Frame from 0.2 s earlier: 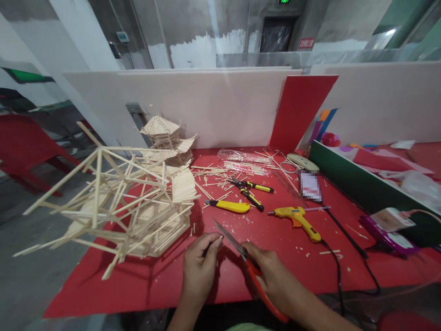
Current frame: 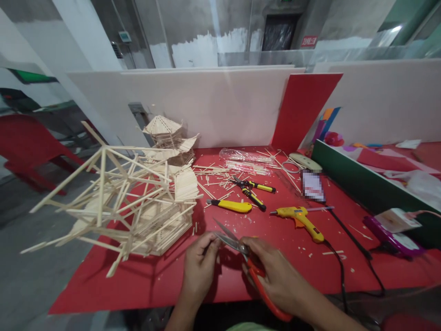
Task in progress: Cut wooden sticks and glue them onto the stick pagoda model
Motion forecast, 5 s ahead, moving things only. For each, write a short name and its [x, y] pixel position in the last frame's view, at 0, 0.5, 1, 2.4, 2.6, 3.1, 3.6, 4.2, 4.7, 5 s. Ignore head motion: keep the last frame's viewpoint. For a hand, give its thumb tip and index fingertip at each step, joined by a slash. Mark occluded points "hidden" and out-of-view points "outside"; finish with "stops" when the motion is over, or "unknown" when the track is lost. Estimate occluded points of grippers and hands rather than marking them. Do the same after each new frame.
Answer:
scissors with red and yellow handles: [245, 252] [243, 253] [244, 253] [241, 258] [240, 259] [242, 258] [254, 242] [252, 248] stops
short wooden stick: [216, 238] [209, 240] [211, 240] [211, 245] [209, 246] [208, 243] [213, 242] [207, 236] [188, 220] [193, 219]
left hand: [218, 240]/[222, 244] [216, 242]/[221, 244] [217, 241]/[222, 246] [215, 245]/[221, 253] [214, 246]/[220, 254] [212, 246]/[215, 258] [210, 243]/[213, 243] [210, 243]/[209, 241] [194, 222]/[188, 225] [196, 219]/[188, 221]
right hand: [250, 268]/[240, 255] [249, 270]/[235, 248] [251, 269]/[237, 251] [250, 272]/[235, 257] [248, 275]/[234, 260] [248, 272]/[235, 260] [264, 256]/[256, 233] [217, 244]/[210, 244] [303, 229]/[305, 230] [295, 224]/[297, 223]

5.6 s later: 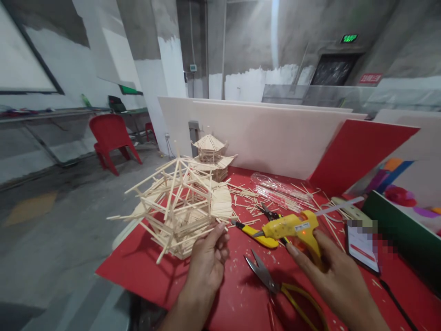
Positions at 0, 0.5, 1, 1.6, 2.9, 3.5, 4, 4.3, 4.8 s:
yellow hot glue gun: [296, 226] [274, 212] [259, 207] [255, 206] [242, 210] [240, 209] [234, 212] [232, 212] [230, 213]
left hand: [226, 223]/[218, 228] [223, 222]/[216, 224] [224, 220]/[217, 224] [220, 222]/[213, 224] [224, 235]/[221, 232] stops
right hand: [290, 248]/[301, 238] [269, 231]/[282, 232] [258, 225]/[270, 218] [257, 220]/[268, 214] [252, 223]/[257, 215] [252, 218]/[254, 210] [249, 219]/[250, 211] [247, 219]/[249, 211] [244, 219]/[245, 213]

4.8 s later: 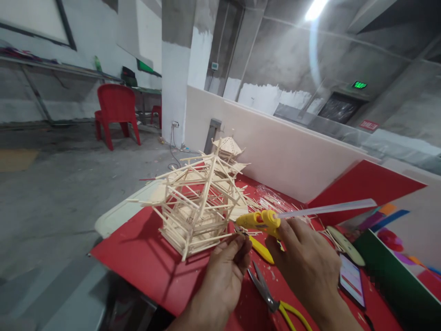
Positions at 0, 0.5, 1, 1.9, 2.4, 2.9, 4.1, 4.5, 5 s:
yellow hot glue gun: [264, 221] [264, 221] [265, 223] [271, 226] [279, 229] stops
left hand: [242, 241]/[239, 236] [241, 240]/[237, 235] [241, 239]/[237, 235] [246, 236]/[238, 233] [250, 233]/[241, 231] [250, 235]/[242, 232] [239, 224]/[233, 228] stops
right hand: [275, 229]/[275, 224] [275, 230]/[276, 225] [275, 232]/[277, 227] [282, 237]/[285, 233] [289, 241]/[292, 237] [291, 239]/[290, 231] stops

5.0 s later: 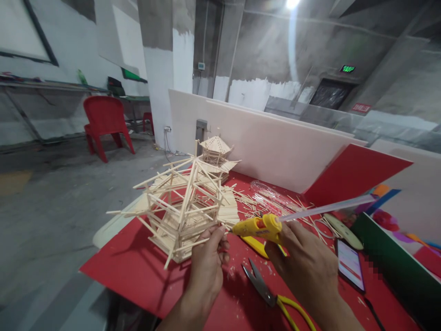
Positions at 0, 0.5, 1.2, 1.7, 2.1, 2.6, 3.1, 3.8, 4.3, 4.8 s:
yellow hot glue gun: [263, 226] [262, 227] [263, 228] [263, 227] [266, 225] [275, 225] [279, 223] [276, 228] [271, 229] [271, 229]
short wooden stick: [225, 226] [224, 227] [225, 227] [225, 229] hidden hidden hidden [227, 235] [228, 228] [228, 228]
left hand: [226, 227]/[220, 228] [226, 227]/[220, 229] [225, 226]/[220, 230] [227, 228]/[222, 231] [236, 258]/[237, 271] [224, 234]/[232, 229] [226, 235]/[229, 229] [230, 236]/[225, 242] [233, 226]/[222, 228] [230, 225]/[221, 228]
right hand: [275, 235]/[273, 227] [273, 236]/[272, 227] [274, 236]/[273, 227] [276, 235]/[275, 227] [277, 235]/[275, 227] [282, 237]/[280, 231] [285, 237]/[284, 227] [281, 239]/[282, 231] [278, 241]/[277, 235] [278, 241]/[277, 233]

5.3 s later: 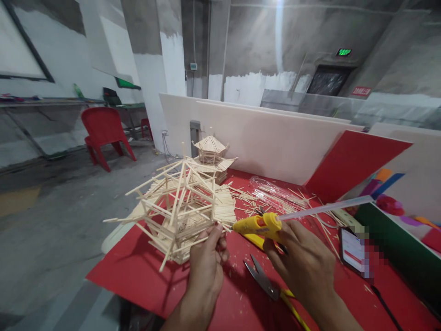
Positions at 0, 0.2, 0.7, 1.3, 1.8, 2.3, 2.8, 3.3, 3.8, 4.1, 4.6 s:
yellow hot glue gun: [263, 224] [263, 225] [262, 226] [266, 224] [295, 232] [327, 273] [322, 270] stops
short wooden stick: [223, 227] [223, 227] [222, 228] [223, 228] hidden hidden hidden [215, 262] [218, 257] [232, 260] [232, 257]
left hand: [226, 225]/[218, 229] [227, 225]/[218, 230] [226, 226]/[219, 229] [227, 227]/[218, 229] [227, 240]/[224, 244] [245, 260]/[244, 284] [236, 267]/[236, 268] [210, 269]/[210, 268] [218, 260]/[219, 263] [235, 262]/[231, 264] [240, 262]/[230, 256]
right hand: [273, 237]/[271, 227] [273, 236]/[272, 230] [273, 238]/[271, 230] [275, 237]/[274, 226] [290, 247]/[305, 247] [333, 290]/[330, 286] [335, 292]/[333, 280] [225, 254]/[220, 256] [223, 256]/[219, 262] [237, 266]/[228, 268] [332, 284]/[330, 283]

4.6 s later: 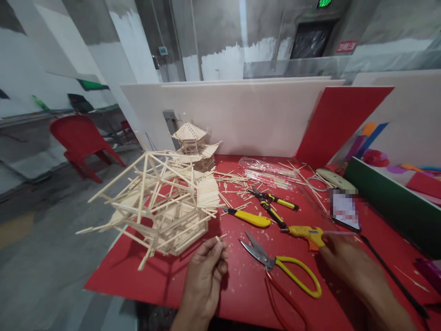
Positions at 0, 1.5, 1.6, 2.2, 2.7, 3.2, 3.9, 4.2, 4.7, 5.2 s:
yellow hot glue gun: [311, 235] [258, 210] [257, 209] [247, 201] [245, 202] [252, 204] [307, 231] [315, 234] [312, 233] [309, 210]
short wooden stick: [219, 241] [212, 232] [211, 231] [207, 222] [206, 222] [213, 230] hidden hidden hidden hidden
left hand: [226, 245]/[218, 241] [214, 238]/[215, 241] [215, 237]/[215, 242] [211, 227]/[212, 234] [210, 228]/[211, 235] [216, 236]/[217, 244] [240, 212]/[243, 216] [247, 201]/[243, 195] [246, 192]/[241, 187] [267, 219]/[265, 223]
right hand: [322, 244]/[321, 243] [259, 225]/[273, 226] [259, 223]/[273, 226] [254, 215]/[261, 211] [251, 215]/[261, 218] [251, 217]/[269, 219] [309, 243]/[309, 243] [314, 245]/[317, 246] [315, 245]/[318, 246] [292, 229]/[294, 223]

